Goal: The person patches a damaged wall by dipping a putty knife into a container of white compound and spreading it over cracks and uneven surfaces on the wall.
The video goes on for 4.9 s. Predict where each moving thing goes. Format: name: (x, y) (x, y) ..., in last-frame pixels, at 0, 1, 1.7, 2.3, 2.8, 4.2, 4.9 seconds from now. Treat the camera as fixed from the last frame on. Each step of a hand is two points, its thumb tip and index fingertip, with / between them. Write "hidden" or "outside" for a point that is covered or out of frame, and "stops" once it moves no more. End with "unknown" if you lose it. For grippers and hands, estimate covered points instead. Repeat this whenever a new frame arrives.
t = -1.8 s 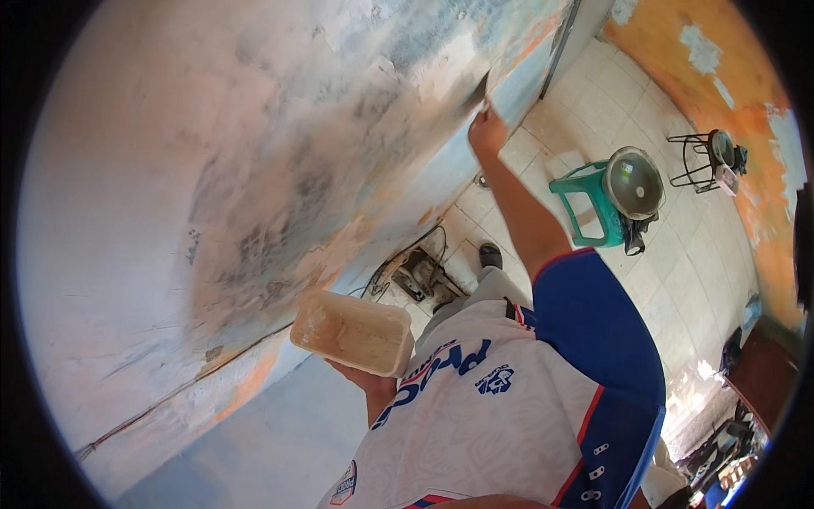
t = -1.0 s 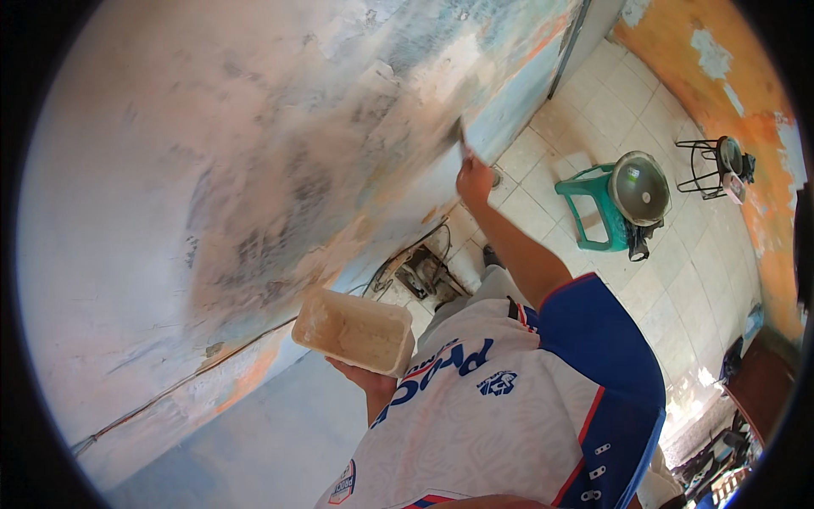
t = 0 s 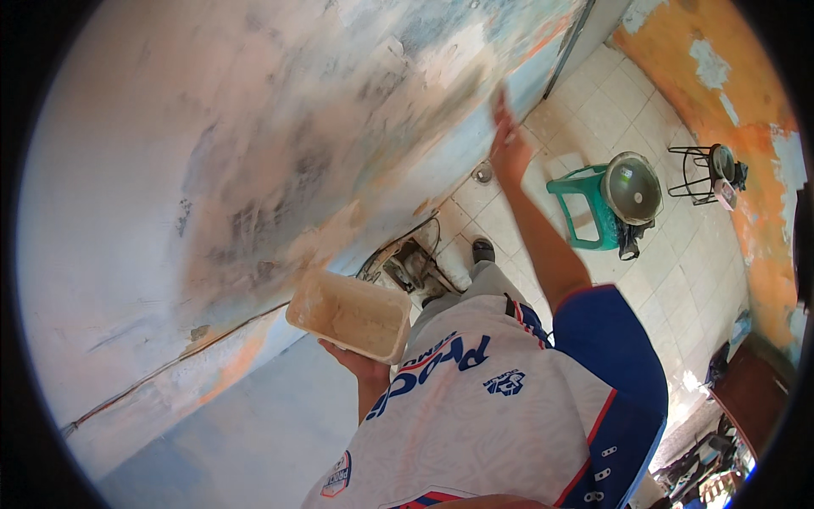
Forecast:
white plastic tub: (348, 317) (341, 324) (307, 365) (293, 376) (304, 362) (300, 358) (296, 357)
red putty knife: (500, 104) (405, 158) (343, 233) (352, 226) (424, 144) (416, 129) (395, 181)
left hand: (319, 333)/(340, 302) (312, 345)/(330, 311) (284, 382)/(297, 354) (272, 389)/(285, 361) (280, 380)/(296, 352) (279, 378)/(292, 346) (274, 379)/(289, 347)
right hand: (503, 124)/(502, 120) (415, 183)/(413, 165) (346, 259)/(347, 255) (364, 240)/(366, 231) (418, 169)/(421, 160) (415, 162)/(419, 155) (384, 206)/(389, 195)

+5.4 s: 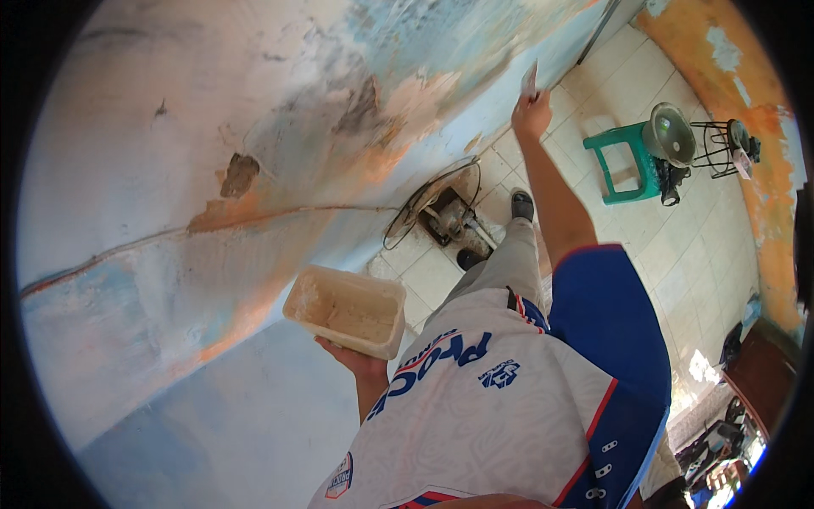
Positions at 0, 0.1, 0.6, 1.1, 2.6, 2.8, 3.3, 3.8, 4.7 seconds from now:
white plastic tub: (344, 310) (342, 317) (334, 328) (344, 320) (402, 243) (427, 222) (551, 150) (542, 84) (597, 83)
red putty knife: (530, 81) (510, 64) (484, 124) (482, 77) (543, 166) (563, 154) (630, 120) (622, 96) outside
right hand: (520, 95)/(527, 99) (502, 86)/(510, 81) (491, 133)/(498, 137) (471, 99)/(474, 103) (547, 169)/(547, 153) (567, 159)/(568, 145) (633, 124)/(630, 115) (625, 94)/(620, 90) outside

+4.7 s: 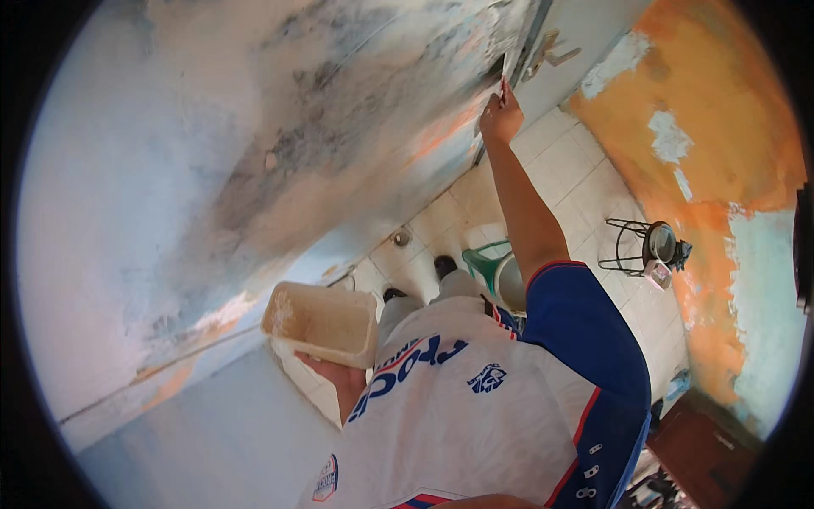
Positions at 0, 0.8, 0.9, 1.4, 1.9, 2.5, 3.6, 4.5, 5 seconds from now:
white plastic tub: (320, 324) (286, 407) (283, 414) (273, 442) (269, 419) (266, 422) (273, 429) (234, 445) (226, 429)
red putty knife: (502, 79) (374, 189) (350, 206) (263, 292) (316, 271) (254, 266) (257, 371) (298, 397) (270, 386)
right hand: (496, 97)/(502, 79) (367, 207)/(372, 186) (346, 226)/(349, 206) (269, 310)/(266, 297) (315, 281)/(318, 267) (263, 285)/(256, 270) (261, 372)/(255, 361) (299, 401)/(300, 391) (273, 390)/(273, 380)

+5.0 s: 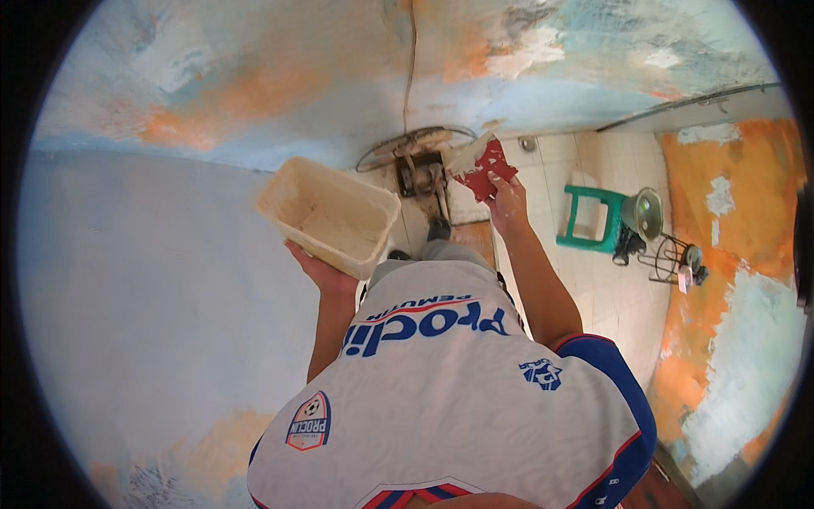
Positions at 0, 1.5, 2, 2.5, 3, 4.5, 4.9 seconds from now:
white plastic tub: (328, 216) (244, 155) (253, 156) (263, 159) (262, 168) hidden hidden
red putty knife: (481, 168) (402, 90) (423, 81) (428, 73) (434, 71) (379, 115) (345, 150)
left hand: (287, 241)/(311, 207) (207, 154)/(242, 138) (214, 154)/(250, 139) (226, 153)/(262, 140) (223, 163)/(259, 148) unknown
right hand: (490, 172)/(490, 162) (404, 111)/(414, 92) (422, 97)/(435, 84) (425, 90)/(438, 76) (429, 88)/(441, 73) (394, 137)/(382, 109) (356, 164)/(337, 144)

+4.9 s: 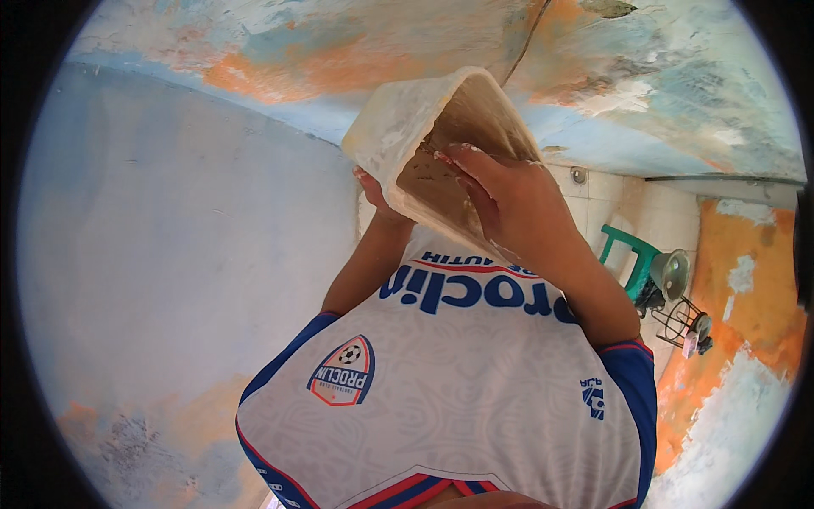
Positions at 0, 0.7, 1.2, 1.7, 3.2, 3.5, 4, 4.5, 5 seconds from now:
white plastic tub: hidden hidden hidden (412, 142) (296, 175) (307, 175) (320, 164) (345, 160) (333, 164)
red putty knife: (458, 163) (382, 184) (404, 178) (570, 163) (588, 101) (572, 116) (581, 112) (551, 126) (501, 94)
right hand: (465, 181)/(451, 155) (383, 195)/(372, 174) (428, 180)/(426, 150) (591, 180)/(592, 154) (559, 110)/(575, 103) (556, 125)/(567, 116) (568, 124)/(577, 117) (547, 131)/(558, 126) (491, 108)/(518, 95)

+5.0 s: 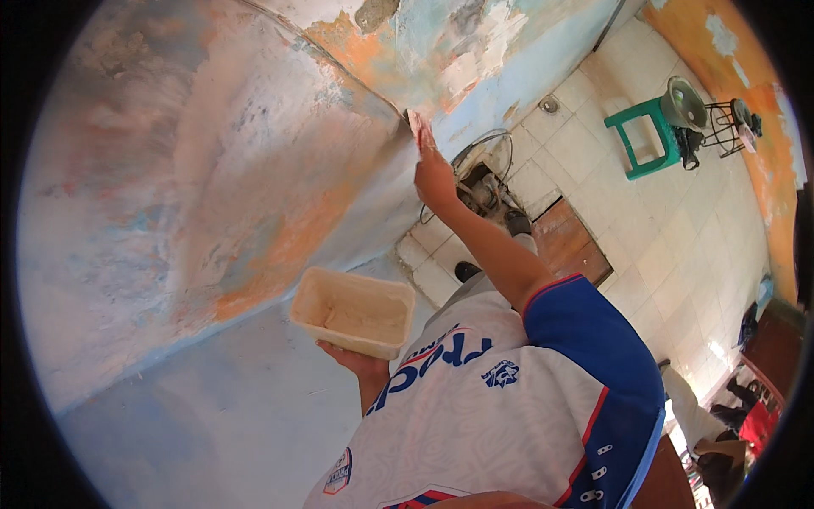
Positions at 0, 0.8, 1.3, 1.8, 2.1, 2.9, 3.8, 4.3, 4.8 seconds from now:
white plastic tub: (354, 304) (347, 316) (350, 317) (358, 311) (362, 315) (354, 330) (361, 321) (365, 316) (364, 314)
red putty knife: (421, 132) (478, 57) (492, 54) (501, 77) (437, 140) (504, 100) (449, 98) (464, 69) (482, 45)
right hand: (426, 150)/(434, 119) (464, 92)/(473, 69) (480, 88)/(488, 67) (491, 100)/(494, 84) (449, 156)/(449, 142) (496, 113)/(500, 102) (450, 122)/(453, 108) (455, 91)/(459, 79) (466, 78)/(473, 62)

